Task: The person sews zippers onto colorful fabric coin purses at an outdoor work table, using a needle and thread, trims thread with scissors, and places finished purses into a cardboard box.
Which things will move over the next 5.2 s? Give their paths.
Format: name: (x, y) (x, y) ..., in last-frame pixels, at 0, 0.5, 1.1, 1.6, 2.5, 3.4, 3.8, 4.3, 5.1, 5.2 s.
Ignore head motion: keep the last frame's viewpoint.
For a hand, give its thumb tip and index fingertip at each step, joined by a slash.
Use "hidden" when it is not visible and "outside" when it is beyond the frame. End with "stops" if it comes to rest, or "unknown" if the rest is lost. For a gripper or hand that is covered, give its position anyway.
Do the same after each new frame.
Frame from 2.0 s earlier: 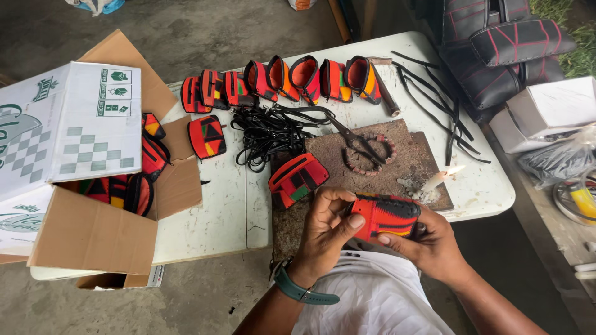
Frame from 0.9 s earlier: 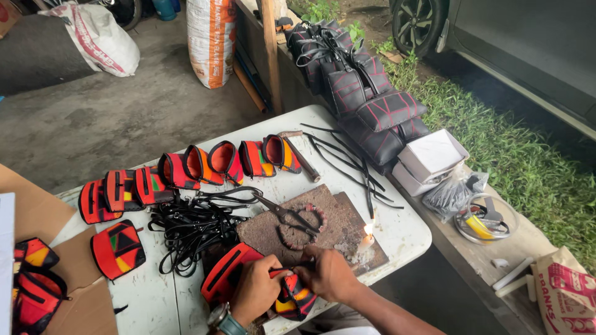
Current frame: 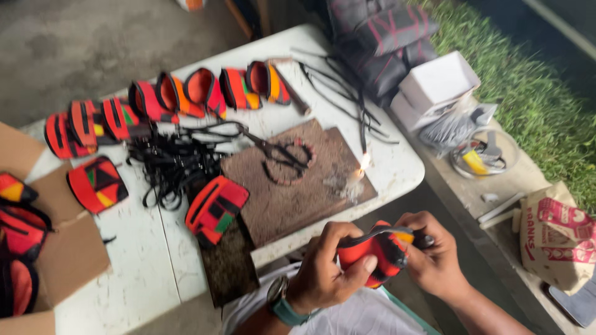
red patchwork coin purse with yellow panel: (374, 255) (390, 234) (331, 234) (290, 275) (227, 271) (182, 260) (197, 265) (200, 266) (257, 243) (266, 240)
large scissors with wrapped handles: (277, 154) (277, 154) (277, 154) (277, 154) (274, 154) (292, 255) (286, 254) (283, 224) (269, 186) (269, 186)
short dark metal rod: (422, 240) (426, 228) (382, 246) (326, 234) hidden hidden hidden hidden hidden hidden
left hand: (365, 262)/(355, 242) (375, 238)/(378, 224) (333, 266)/(337, 256) (279, 271)/(282, 261) (215, 269)/(220, 255) (174, 251)/(178, 241) (196, 256)/(203, 242) (198, 257)/(202, 245) (251, 259)/(255, 251) (261, 262)/(268, 252)
right hand: (398, 242)/(406, 236) (398, 228)/(411, 222) (353, 256)/(344, 234) (304, 250)/(304, 251) (283, 164)/(288, 143) (288, 276)/(294, 268) (274, 278)/(291, 264) (267, 241)/(290, 244) (280, 239)/(268, 212) (282, 250)/(276, 219)

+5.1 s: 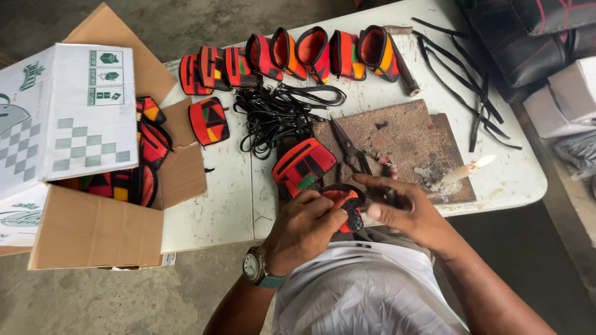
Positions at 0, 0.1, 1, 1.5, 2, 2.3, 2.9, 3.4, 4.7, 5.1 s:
red patchwork coin purse with yellow panel: (345, 207) (351, 207) (417, 247) (454, 232) (458, 209) (458, 204) (458, 202) (457, 199) (452, 238) (439, 227)
short dark metal rod: hidden hidden (484, 232) (523, 232) (539, 214) (538, 215) (536, 217) (536, 217) (506, 229) (504, 231)
left hand: (336, 219)/(344, 213) (343, 226)/(356, 218) (412, 235)/(406, 226) (455, 214)/(453, 202) (451, 188)/(457, 178) (454, 183)/(459, 176) (455, 183)/(457, 176) (453, 180)/(455, 174) (438, 242)/(453, 239) (437, 267)/(452, 260)
right hand: (367, 210)/(359, 181) (364, 221)/(363, 192) (461, 243)/(444, 222) (489, 227)/(495, 230) (529, 206)/(506, 210) (570, 196)/(542, 212) (588, 198)/(545, 207) (591, 203)/(550, 211) (473, 238)/(486, 230) (494, 249)/(484, 226)

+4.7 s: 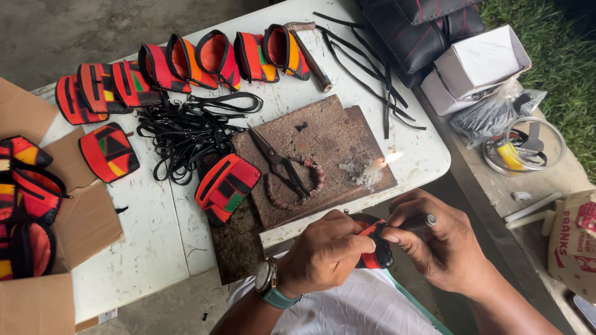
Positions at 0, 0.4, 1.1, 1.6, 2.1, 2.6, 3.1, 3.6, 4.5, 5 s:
red patchwork coin purse with yellow panel: (372, 242) (359, 233) (362, 233) (352, 229) (372, 242) (387, 198) (385, 189) (385, 189) (389, 192) (369, 236)
short dark metal rod: (415, 222) (416, 221) (396, 229) (398, 229) (394, 228) (462, 198) (458, 200) (456, 200) (460, 197) (427, 227)
left hand: (361, 247)/(371, 245) (364, 273)/(375, 265) (360, 257)/(372, 253) (362, 264)/(371, 255) (368, 246)/(374, 245) (376, 187)/(378, 184) (375, 180)/(376, 176) (376, 180)/(376, 175) (375, 190)/(383, 186) (371, 271)/(385, 266)
right hand: (390, 237)/(400, 227) (411, 241)/(400, 219) (389, 243)/(395, 235) (385, 244)/(375, 227) (389, 242)/(396, 228) (454, 197)/(450, 193) (451, 198)/(446, 195) (449, 200)/(444, 194) (458, 192)/(450, 188) (420, 239)/(423, 228)

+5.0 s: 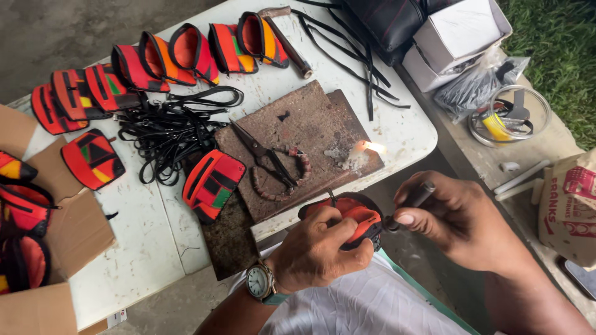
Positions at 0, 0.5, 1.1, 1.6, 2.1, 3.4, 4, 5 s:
red patchwork coin purse with yellow panel: (352, 220) (339, 232) (301, 220) (311, 251) (301, 246) (168, 240) outside (90, 156)
short dark metal rod: (410, 206) (380, 221) (455, 204) (380, 203) (335, 206) hidden hidden (330, 206)
left hand: (357, 255)/(369, 249) (336, 259)/(348, 254) (313, 263)/(312, 257) (292, 253)/(276, 251) (254, 276)/(260, 250) (164, 267)/(153, 222) outside (213, 195)/(206, 185)
right hand: (403, 218)/(406, 207) (359, 242)/(367, 225) (426, 228)/(443, 209) (366, 212)/(354, 198) (315, 235)/(320, 226) (261, 216)/(248, 212) (279, 191)/(278, 172) (305, 229)/(304, 215)

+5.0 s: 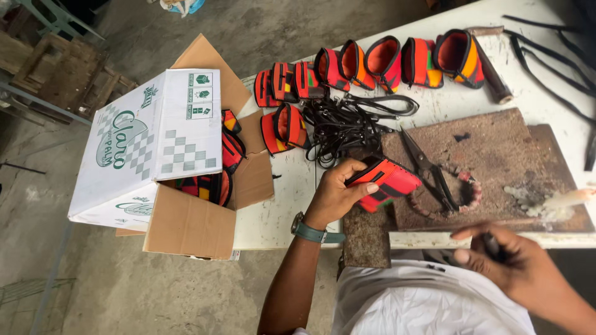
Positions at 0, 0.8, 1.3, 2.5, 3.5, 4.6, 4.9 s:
red patchwork coin purse with green patch and front zipper: (384, 182) (398, 254) (375, 227) (384, 248) (364, 246) (375, 249) (371, 250)
large scissors with wrapped handles: (431, 172) (431, 172) (431, 172) (431, 172) (424, 182) (440, 261) (444, 265)
short dark metal rod: (492, 247) (426, 213) (403, 203) (447, 212) (449, 153) stops
left hand: (375, 188)/(371, 177) (383, 246)/(387, 234) (368, 227)/(356, 221) (368, 253)/(367, 246) (344, 238)/(344, 232) (356, 240)/(360, 238) (357, 243)/(355, 231)
right hand: (457, 257)/(459, 243) (407, 251)/(403, 230) (368, 225)/(376, 215) (427, 232)/(422, 207) (435, 216)/(446, 195) (425, 281)/(438, 251) (431, 286)/(438, 262)

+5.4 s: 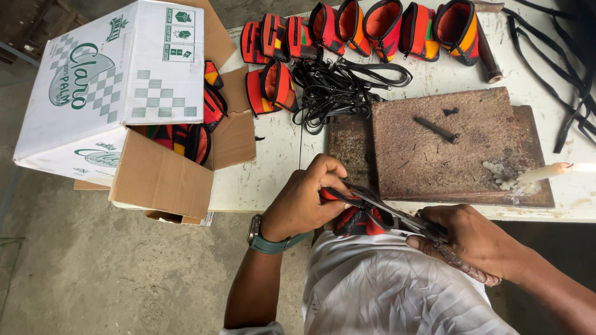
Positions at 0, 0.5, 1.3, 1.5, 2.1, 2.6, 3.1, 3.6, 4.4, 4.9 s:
red patchwork coin purse with green patch and front zipper: (358, 212) (354, 210) (346, 194) (365, 201) (370, 197) (376, 210) (537, 245) (561, 219) (570, 210) (553, 218)
large scissors with wrapped handles: (424, 229) (426, 229) (453, 220) (440, 180) (399, 165) (407, 145) stops
left hand: (344, 203)/(338, 171) (338, 206)/(334, 168) (330, 211)/(332, 209) (346, 214)/(347, 213) (365, 223)/(355, 173) (355, 218)/(351, 211) (519, 242)/(523, 212) (546, 193)/(553, 186) (552, 181)/(555, 171) (539, 185)/(541, 178)
right hand: (404, 243)/(428, 235) (408, 246)/(424, 227) (457, 233)/(464, 205) (416, 202)/(416, 203) (378, 184)/(389, 179) (412, 165)/(424, 142) (553, 237)/(566, 232) (579, 223)/(595, 226) (593, 213)/outside (573, 224)/(581, 222)

